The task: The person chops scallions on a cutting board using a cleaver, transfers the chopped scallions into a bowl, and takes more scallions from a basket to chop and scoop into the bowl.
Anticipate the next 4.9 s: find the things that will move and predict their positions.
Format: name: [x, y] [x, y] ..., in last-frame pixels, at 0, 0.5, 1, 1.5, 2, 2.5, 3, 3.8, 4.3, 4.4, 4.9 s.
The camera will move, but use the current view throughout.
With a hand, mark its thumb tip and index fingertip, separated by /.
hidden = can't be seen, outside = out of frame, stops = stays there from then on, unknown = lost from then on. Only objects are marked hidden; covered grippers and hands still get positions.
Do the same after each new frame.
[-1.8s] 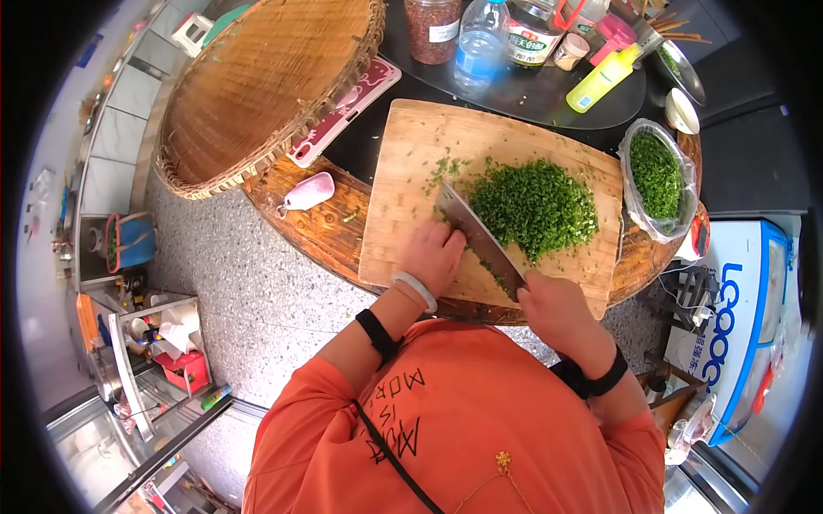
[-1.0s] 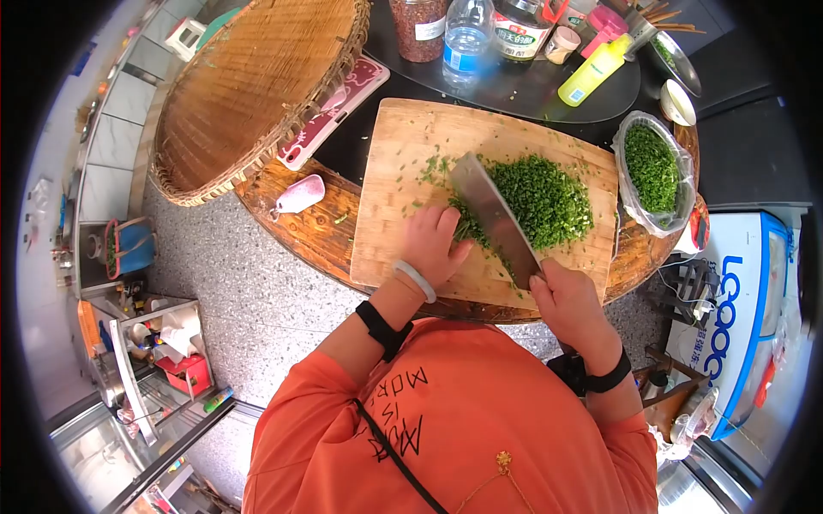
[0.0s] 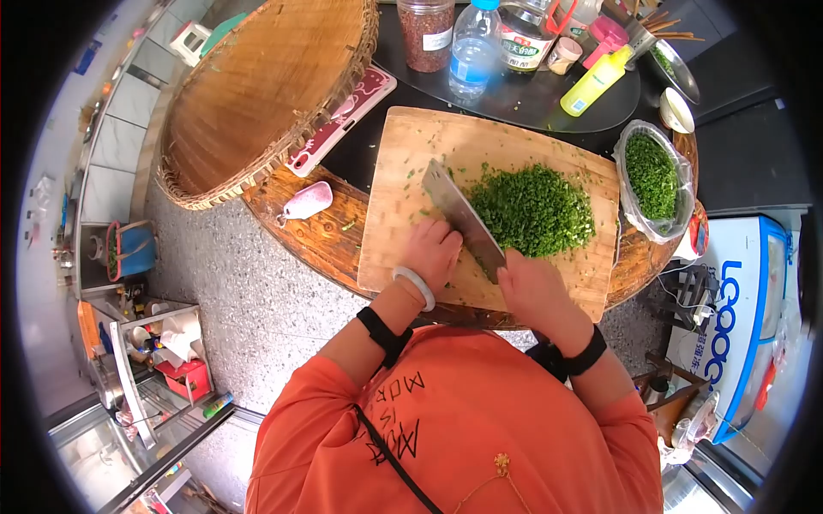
steel cleaver: [465, 221] [484, 214] [465, 219] [446, 231] [467, 217] [533, 210] [598, 214] [569, 244] [599, 243] [624, 237] [702, 213]
pile of chopped scallions: [534, 209] [534, 209] [534, 209] [534, 209] [534, 209] [534, 209] [575, 215] [553, 198] [568, 198] [604, 199] [667, 185]
left hand: [457, 247]/[458, 243] [435, 225]/[434, 216] [446, 250]/[447, 242] [438, 253]/[437, 245] [395, 229]/[397, 221] [430, 184]/[400, 144] [519, 220]/[491, 180] [565, 234]/[553, 190] [600, 226]/[604, 183] [628, 220]/[633, 180] [690, 194]/[689, 164]
right hand: [504, 275]/[513, 272] [515, 269]/[526, 270] [500, 275]/[510, 273] [488, 280]/[498, 276] [500, 270]/[506, 269] [567, 274]/[573, 278] [601, 266]/[606, 272] [560, 277]/[554, 281] [586, 275]/[577, 277] [611, 269]/[604, 272] [695, 232]/[691, 232]

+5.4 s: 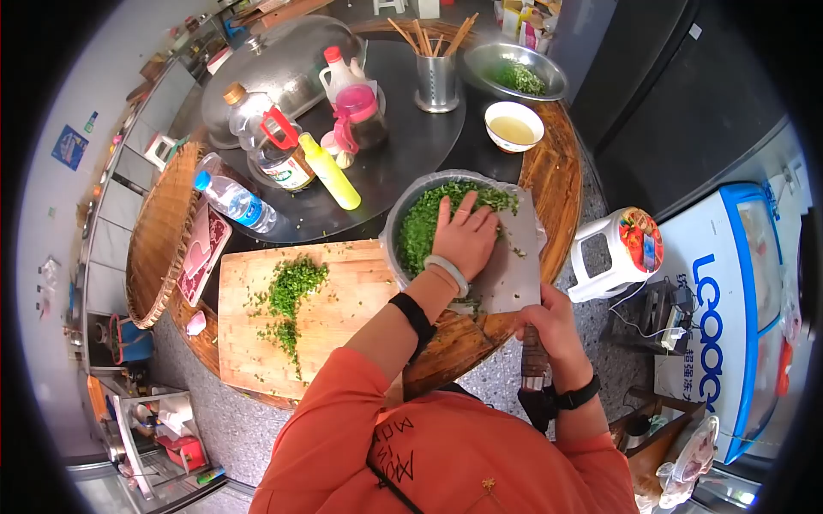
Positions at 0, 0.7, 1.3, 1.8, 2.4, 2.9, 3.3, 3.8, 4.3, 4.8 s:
steel cleaver: [517, 257] [523, 245] [531, 236] [541, 236] [473, 256] [537, 244] [353, 267] [293, 278] [256, 276] [244, 297]
pile of chopped scallions: [460, 216] [293, 291] [293, 291] [293, 291] [293, 291] [293, 291] [293, 291] [293, 291] [293, 291] [293, 306]
left hand: [490, 233]/[498, 216] [489, 215]/[489, 211] [488, 238]/[488, 227] [449, 192]/[447, 187] [533, 321]/[559, 244] [436, 280]/[421, 224] [386, 389]/[381, 351] [315, 379]/[288, 338] [291, 368]/[251, 341] [307, 378]/[259, 339]
right hand: [524, 311]/[519, 299] [533, 310]/[528, 296] [541, 297]/[535, 286] [556, 319]/[550, 298] [572, 294]/[572, 284] [603, 295]/[601, 290] [397, 308]/[398, 303] [332, 309]/[334, 303] [292, 289]/[293, 287] [274, 297]/[276, 295]

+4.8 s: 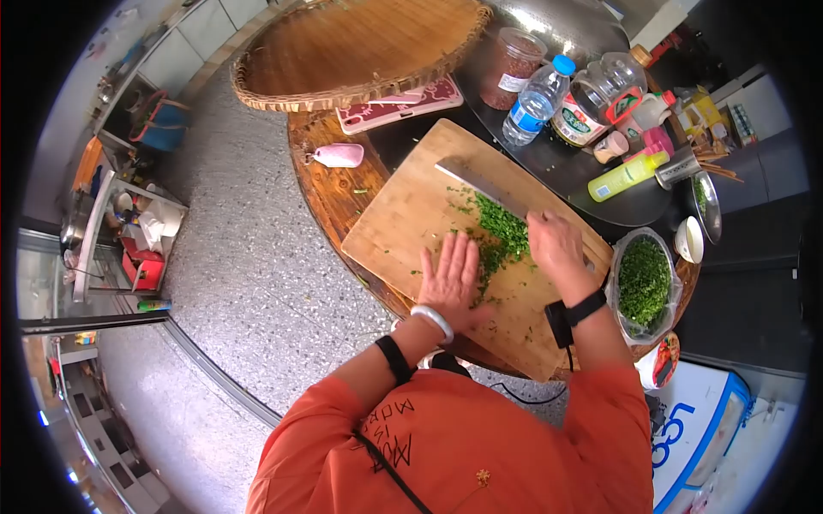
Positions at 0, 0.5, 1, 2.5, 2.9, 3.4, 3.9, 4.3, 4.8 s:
steel cleaver: [485, 189] [585, 277] [537, 271] [692, 343] [699, 318] [494, 197] [593, 276] [532, 305] [563, 358]
pile of chopped scallions: [499, 231] [504, 235] [510, 228] [645, 282] stops
left hand: [491, 315]/[471, 243] [509, 240]/[477, 189] [539, 235]/[530, 211] [691, 306]/[692, 302] [659, 280]/[662, 275] [384, 275]/[387, 276] [449, 266]/[441, 253] [455, 250]/[458, 246] [430, 223]/[433, 217]
right hand: [537, 224]/[536, 222] [585, 316]/[582, 317] [533, 311]/[530, 317] [674, 374]/[670, 375] [674, 361]/[672, 363] [546, 243]/[544, 242] [585, 332]/[588, 335] [542, 366]/[546, 368] [545, 395]/[540, 395]

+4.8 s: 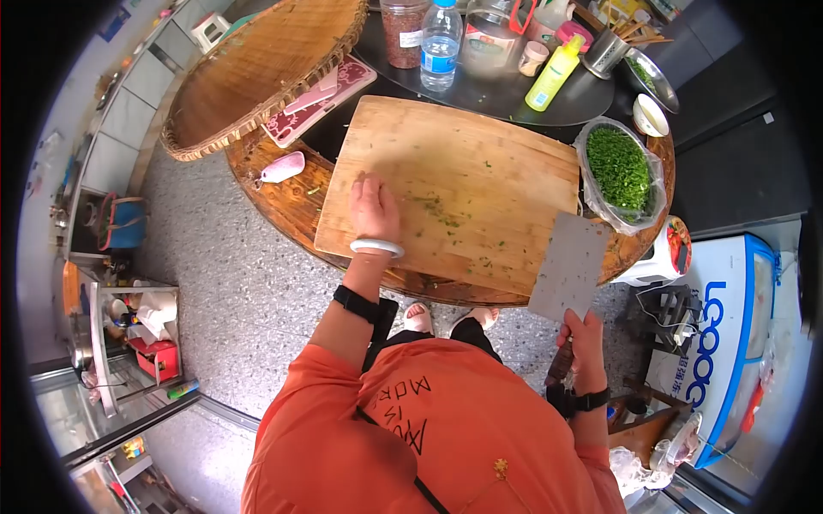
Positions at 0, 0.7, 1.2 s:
steel cleaver: [570, 267] [453, 223] [520, 193]
left hand: [383, 189]/[384, 183] [433, 194]/[416, 172] [414, 250]/[366, 209]
right hand: [567, 311]/[563, 314] [459, 267]/[461, 275] [536, 230]/[535, 233]

